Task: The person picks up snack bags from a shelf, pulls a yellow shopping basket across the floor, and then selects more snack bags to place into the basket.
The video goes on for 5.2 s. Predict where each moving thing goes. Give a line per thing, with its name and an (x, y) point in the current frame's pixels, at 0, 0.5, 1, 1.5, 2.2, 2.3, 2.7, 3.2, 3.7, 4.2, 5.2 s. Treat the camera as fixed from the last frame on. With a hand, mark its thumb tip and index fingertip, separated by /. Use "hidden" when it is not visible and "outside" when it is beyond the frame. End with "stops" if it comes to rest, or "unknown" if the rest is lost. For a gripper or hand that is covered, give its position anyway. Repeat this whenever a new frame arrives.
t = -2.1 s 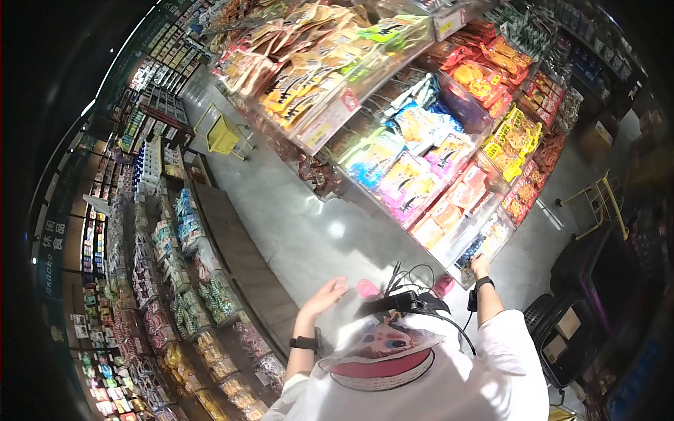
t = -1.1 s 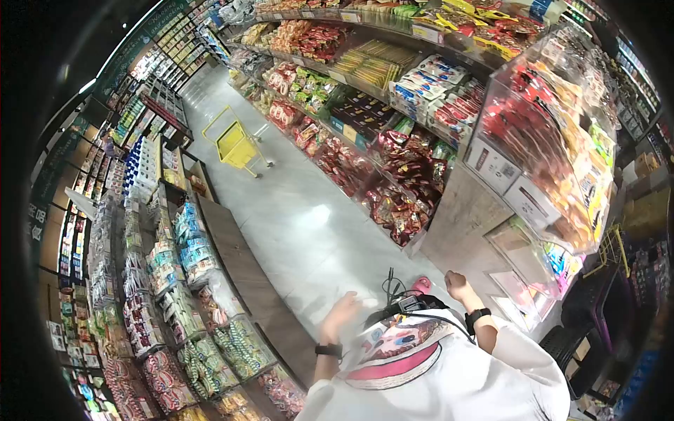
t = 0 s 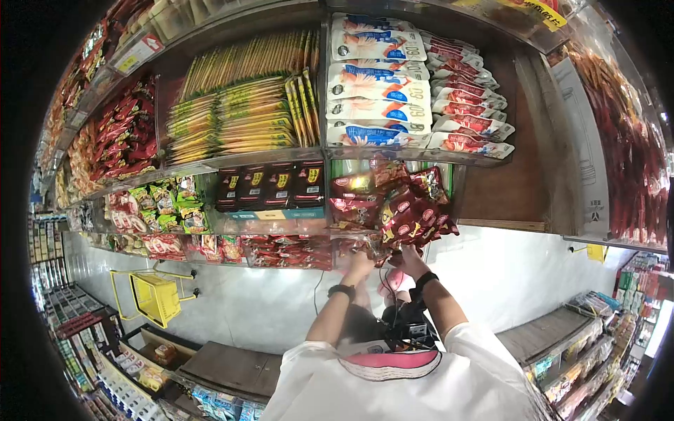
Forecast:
bunch of dark red snack bags: hidden (404, 260) (397, 293) (350, 294) (325, 276) (337, 275) (339, 284) (315, 289) (311, 298) (282, 293) (275, 356)
left hand: (376, 259)/(369, 257) (376, 259)/(378, 270) (399, 296)/(395, 289) (352, 294)/(345, 285) (326, 275)/(322, 263) (335, 270)/(331, 258) (332, 259)/(346, 259) (306, 278)/(307, 268) (303, 294)/(299, 283) (264, 281)/(272, 269) (265, 328)/(275, 305)
right hand: (399, 240)/(399, 238) (413, 253)/(414, 248) (402, 288)/(403, 283) (396, 263)/(394, 264) (391, 244)/(394, 236) (381, 256)/(385, 254) (343, 283)/(339, 277) (354, 255)/(353, 250) (369, 236)/(369, 232) (435, 278)/(425, 271) (302, 417)/(297, 413)

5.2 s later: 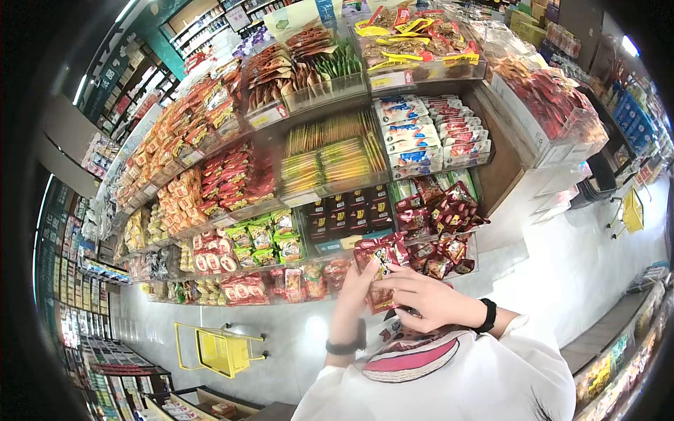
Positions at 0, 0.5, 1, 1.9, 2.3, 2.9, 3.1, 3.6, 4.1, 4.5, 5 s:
bunch of dark red snack bags: (381, 268) (411, 266) (458, 234) (510, 240) (522, 234) (525, 226) (526, 228) (520, 238) (498, 224) (471, 198) (465, 201)
left hand: (372, 260)/(376, 250) (387, 250)/(392, 238) (436, 229)/(428, 225) (503, 223)/(500, 222) (511, 216)/(511, 214) (523, 232)/(517, 233) (524, 229)/(522, 234) (523, 243)/(499, 223) (491, 225)/(483, 216) (462, 203)/(462, 196) (466, 207)/(457, 200)
right hand: (403, 313)/(400, 304) (411, 266)/(411, 237) (463, 245)/(462, 213) (517, 221)/(498, 214) (532, 209)/(518, 204) (539, 207)/(531, 199) (539, 207)/(529, 199) (530, 212)/(519, 210) (507, 199)/(494, 206) (484, 193)/(477, 198) (477, 193)/(471, 193)

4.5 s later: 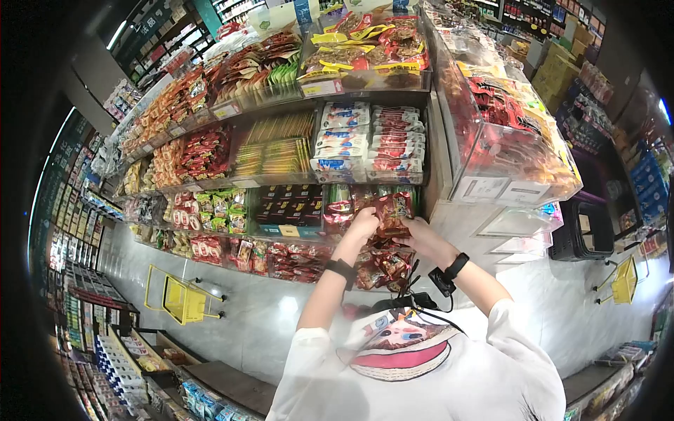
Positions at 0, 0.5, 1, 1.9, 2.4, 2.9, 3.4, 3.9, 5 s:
bunch of dark red snack bags: (392, 217) (387, 218) (371, 223) hidden hidden hidden hidden hidden hidden
left hand: (380, 219)/(385, 213) (381, 225)/(378, 215) (300, 294)/(303, 291) (293, 346)/(293, 344) (300, 391)/(303, 392) (249, 392)/(253, 393) (211, 359)/(213, 358) (181, 326)/(179, 323) (191, 327)/(188, 322)
right hand: (402, 215)/(393, 218) (400, 214)/(397, 212) (407, 247)/(405, 246) (382, 310)/(387, 304) (343, 305)/(347, 302) (273, 314)/(278, 312) (223, 292)/(227, 291) (184, 293)/(182, 291) (193, 300)/(189, 298)

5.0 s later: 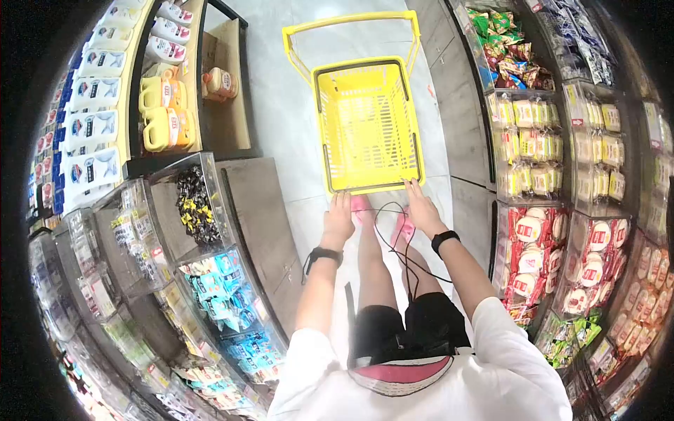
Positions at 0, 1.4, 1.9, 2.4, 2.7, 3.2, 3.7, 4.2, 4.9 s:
yellow wheeled shopping basket: (368, 127) (374, 273) (386, 301) (396, 319) (407, 332) (411, 336) (418, 353) stops
red and orange snack bag: hidden hidden hidden hidden hidden hidden hidden (476, 390) (463, 411)
left hand: (346, 217)/(348, 192) (373, 355)/(371, 341) (358, 377)/(357, 367) (373, 378)/(372, 370) (390, 381)/(389, 374) (382, 389)/(382, 382) (417, 402)/(419, 398) (475, 392)/(482, 389) (465, 412)/(467, 403)
right hand: (415, 207)/(410, 181) (416, 339)/(414, 324) (396, 364)/(394, 355) (418, 369)/(418, 366) (435, 377)/(438, 370) (423, 385)/(425, 380) (443, 409)/(445, 405) (470, 393)/(469, 390) (465, 415)/(465, 413)

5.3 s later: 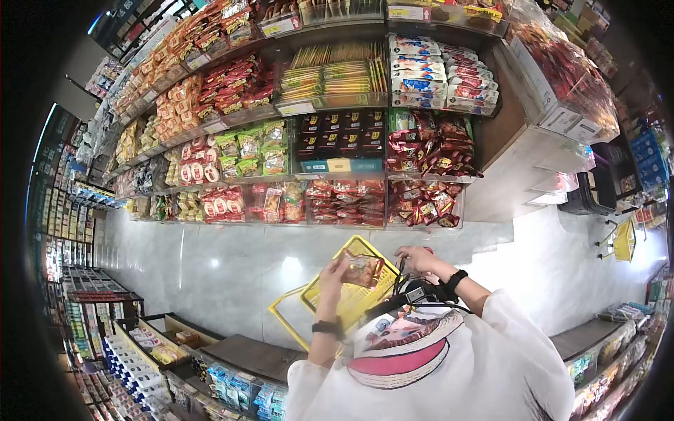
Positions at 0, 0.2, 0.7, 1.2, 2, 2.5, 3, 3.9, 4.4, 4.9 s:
red and orange snack bag: (361, 270) (323, 285) (343, 299) (367, 293) (352, 298) (310, 288) (306, 296) (337, 333) (348, 310) (403, 229)
dark red snack bag: hidden hidden hidden hidden (442, 217) (402, 215) (343, 245) (321, 312) (343, 298) (395, 206)
left hand: (345, 261)/(347, 259) (305, 282)/(306, 280) (326, 300)/(327, 301) (350, 294)/(350, 297) (333, 302)/(335, 301) (290, 299)/(295, 294) (295, 309)/(290, 290) (324, 318)/(325, 306) (357, 307)/(346, 290) (399, 223)/(394, 204)
right hand: (397, 262)/(396, 254) (417, 259)/(417, 252) (442, 220)/(443, 223) (440, 221)/(442, 217) (445, 225)/(445, 220) (404, 205)/(404, 201) (361, 219)/(336, 223) (335, 337)/(327, 295) (356, 325)/(356, 271) (404, 228)/(398, 195)

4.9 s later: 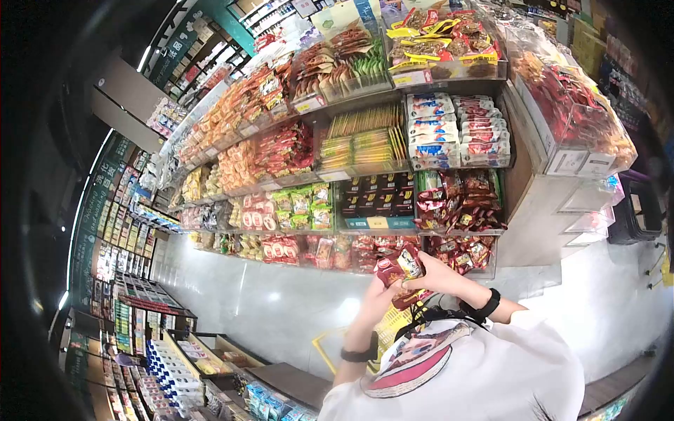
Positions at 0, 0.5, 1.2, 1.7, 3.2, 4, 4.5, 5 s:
red and orange snack bag: (405, 286) (448, 196) (460, 188) hidden hidden hidden hidden hidden
dark red snack bag: (400, 267) (445, 188) (460, 185) hidden hidden hidden hidden hidden
left hand: (401, 282)/(400, 265) (444, 204)/(440, 203) (416, 224)/(418, 218) (390, 292)/(394, 289) (439, 274)/(441, 266) (439, 274)/(442, 271) (443, 271)/(441, 262) (439, 275)/(430, 268)
right hand: (403, 286)/(407, 256) (456, 194)/(461, 192) (467, 192)/(475, 179) (473, 266)/(475, 258) (468, 280)/(468, 273) stops

